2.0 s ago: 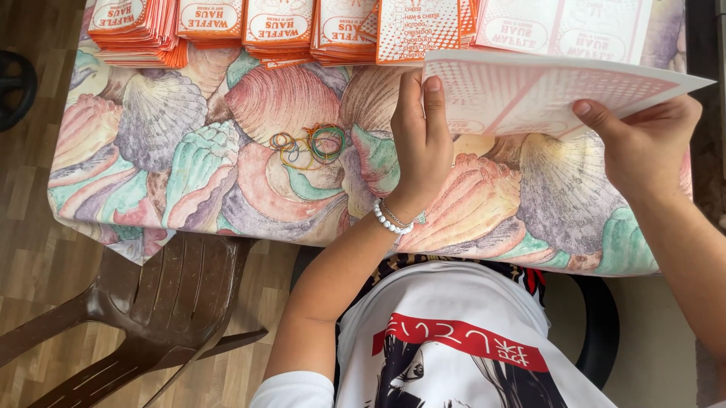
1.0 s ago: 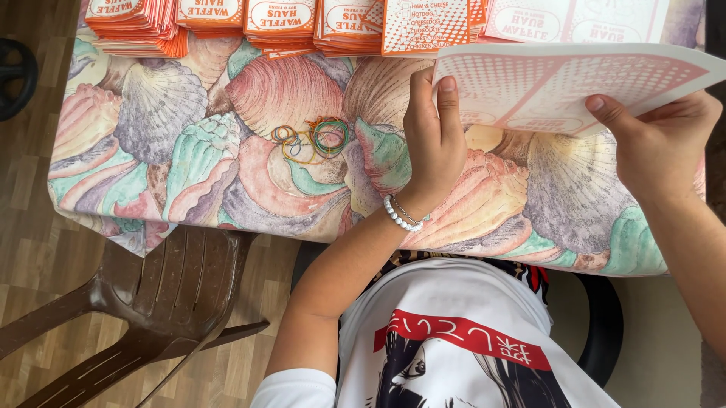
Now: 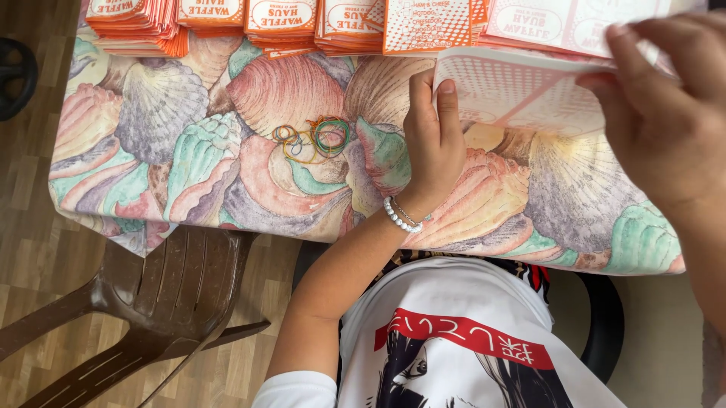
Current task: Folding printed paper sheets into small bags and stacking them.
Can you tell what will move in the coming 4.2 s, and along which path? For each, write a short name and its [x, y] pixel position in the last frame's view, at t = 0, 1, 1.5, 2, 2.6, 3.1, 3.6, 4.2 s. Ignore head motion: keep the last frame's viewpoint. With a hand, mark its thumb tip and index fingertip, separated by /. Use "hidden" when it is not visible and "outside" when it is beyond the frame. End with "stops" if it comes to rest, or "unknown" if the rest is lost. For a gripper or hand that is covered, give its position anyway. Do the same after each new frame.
printed Waffle Haus paper sheet: [539, 91] [535, 117] [535, 106] [532, 104] [530, 108] [544, 199] [515, 176] [517, 177]
left hand: [443, 87]/[449, 81] [451, 95]/[456, 90] [438, 92]/[443, 88] [432, 92]/[442, 83] [434, 93]/[443, 97] [456, 129]/[456, 87] [442, 116]/[448, 113] [443, 119]/[451, 120]
right hand: [586, 75]/[612, 32] [599, 95]/outside [593, 101]/[686, 32] [594, 104]/[677, 41] [579, 83]/[599, 49] [570, 114]/[565, 116] [527, 114]/[524, 110] [565, 118]/[535, 118]

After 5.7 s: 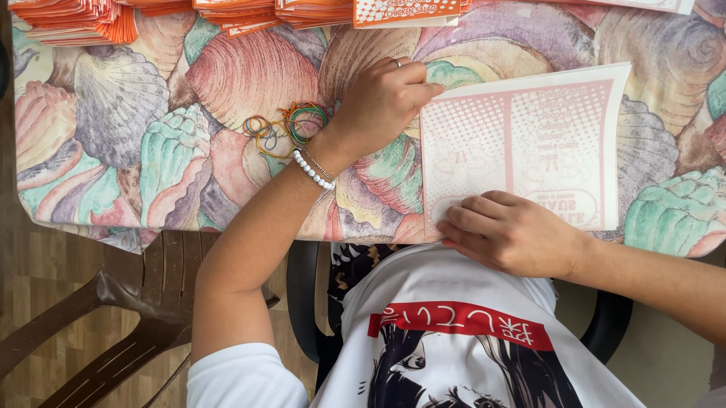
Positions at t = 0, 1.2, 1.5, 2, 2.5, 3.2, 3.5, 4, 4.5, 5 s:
printed Waffle Haus paper sheet: [516, 153] [516, 153] [510, 157] [514, 159] [513, 163] [530, 131] [557, 92] [549, 100] [538, 104] [511, 114]
left hand: [429, 97]/[442, 92] [430, 96]/[443, 95] [431, 98]/[442, 95] [431, 98]/[438, 98] [430, 101]/[423, 111] [460, 129]/[456, 119] [434, 103]/[442, 88] [423, 111]/[428, 124] [421, 109]/[434, 119] [419, 123]/[426, 139]
right hand: [448, 239]/[441, 224] [450, 237]/[443, 228] [476, 135]/[479, 113] [517, 86]/[492, 87] [499, 100]/[506, 102] [589, 59]/[589, 58] [624, 104]/[656, 117] [597, 100]/[656, 40] [658, 104]/[655, 105] [547, 49]/[551, 56]

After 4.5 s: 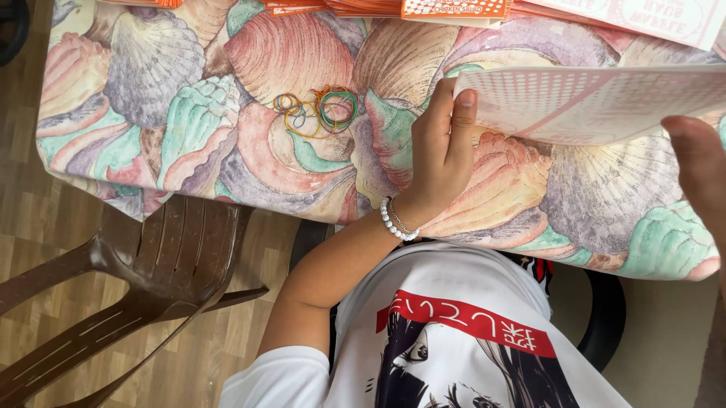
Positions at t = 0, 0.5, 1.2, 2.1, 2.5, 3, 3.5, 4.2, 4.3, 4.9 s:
printed Waffle Haus paper sheet: [579, 102] [552, 108] [540, 163] stops
left hand: [465, 95]/[473, 108] [463, 107]/[464, 125] [455, 101]/[463, 86] [454, 101]/[458, 109] [458, 111]/[453, 120] [469, 103]/[455, 112] [458, 106]/[450, 120] [475, 130]/[502, 93] [474, 131]/[498, 95] [475, 136]/[498, 97]
right hand: [675, 130]/[671, 131] [593, 51]/[596, 58] [522, 89]/[516, 94] [526, 105]/[529, 107] [536, 110]/[541, 126] [523, 114]/[507, 102] [528, 114]/[497, 101] [532, 107]/[528, 114] [531, 105]/[528, 111] [548, 104]/[555, 107]

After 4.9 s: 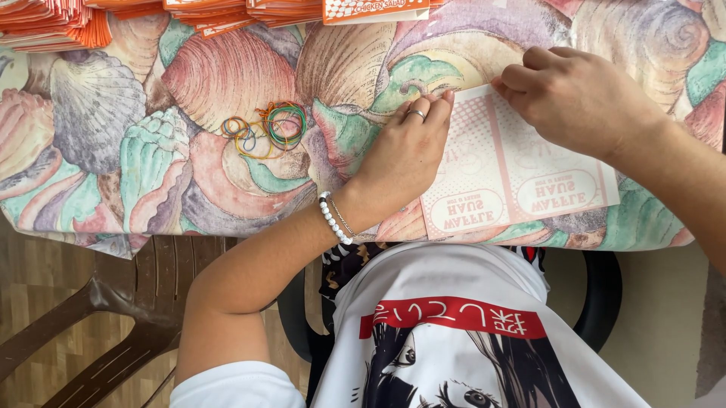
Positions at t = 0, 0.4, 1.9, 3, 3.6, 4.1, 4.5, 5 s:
printed Waffle Haus paper sheet: [505, 155] [505, 155] [505, 154] [510, 151] [518, 150] [591, 39] [568, 74] [505, 203]
left hand: [436, 135]/[452, 91] [439, 128]/[453, 98] [488, 119]/[514, 74] [489, 108]/[506, 91] [524, 63]/[534, 58] [467, 35]/[458, 35] [436, 93]/[443, 108] [442, 159]/[428, 190]
right hand: [506, 90]/[516, 90] [515, 91]/[488, 83] [568, 68]/[581, 82] [612, 72]/[584, 72] [684, 40]/[679, 2] [722, 86]/outside [589, 72]/[624, 47] [480, 125]/[495, 54]

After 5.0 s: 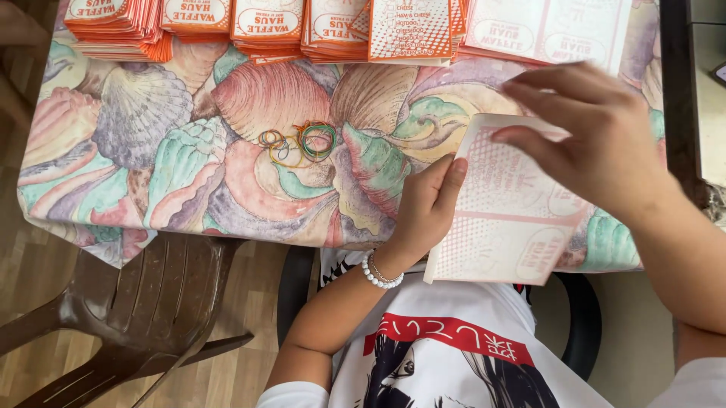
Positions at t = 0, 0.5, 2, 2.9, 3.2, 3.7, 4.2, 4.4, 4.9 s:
printed Waffle Haus paper sheet: [510, 202] [485, 190] stops
left hand: [462, 165]/[446, 193] [425, 154]/[427, 129] [428, 159]/[425, 121] [426, 159]/[429, 116] [426, 159]/[429, 117] [435, 151]/[427, 119] [449, 143]/[480, 107] [453, 149]/[475, 115] [454, 151]/[479, 119]
right hand: [495, 136]/[506, 86] [437, 116]/[438, 115] [458, 127]/[463, 129] [458, 127]/[465, 132] [458, 127]/[463, 129] [486, 122]/[504, 133] [521, 127]/[507, 120] [511, 127]/[520, 132] [505, 128]/[521, 137]

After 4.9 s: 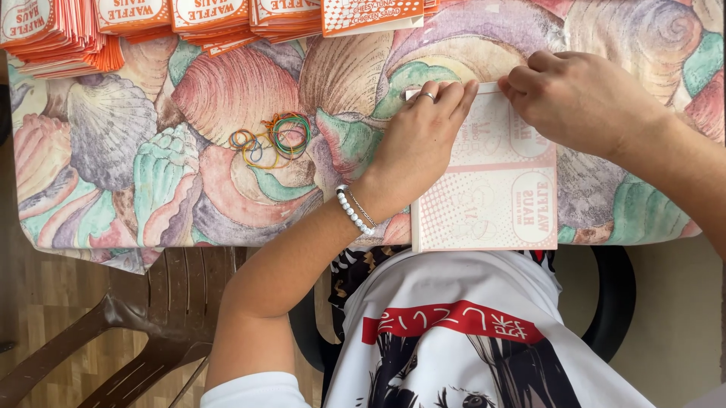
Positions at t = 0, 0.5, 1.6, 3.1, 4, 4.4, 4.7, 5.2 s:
printed Waffle Haus paper sheet: [483, 168] [483, 167] [497, 155] [573, 118] outside [660, 18] [647, 38] [647, 66]
left hand: [447, 125]/[473, 82] [445, 122]/[472, 84] [473, 71]/[474, 67] [480, 48]/[500, 50] outside outside outside [684, 26]/outside
right hand: [508, 88]/[530, 95] [538, 94]/[550, 89] [583, 108]/[593, 26] outside/[691, 36] outside outside [723, 74]/outside outside

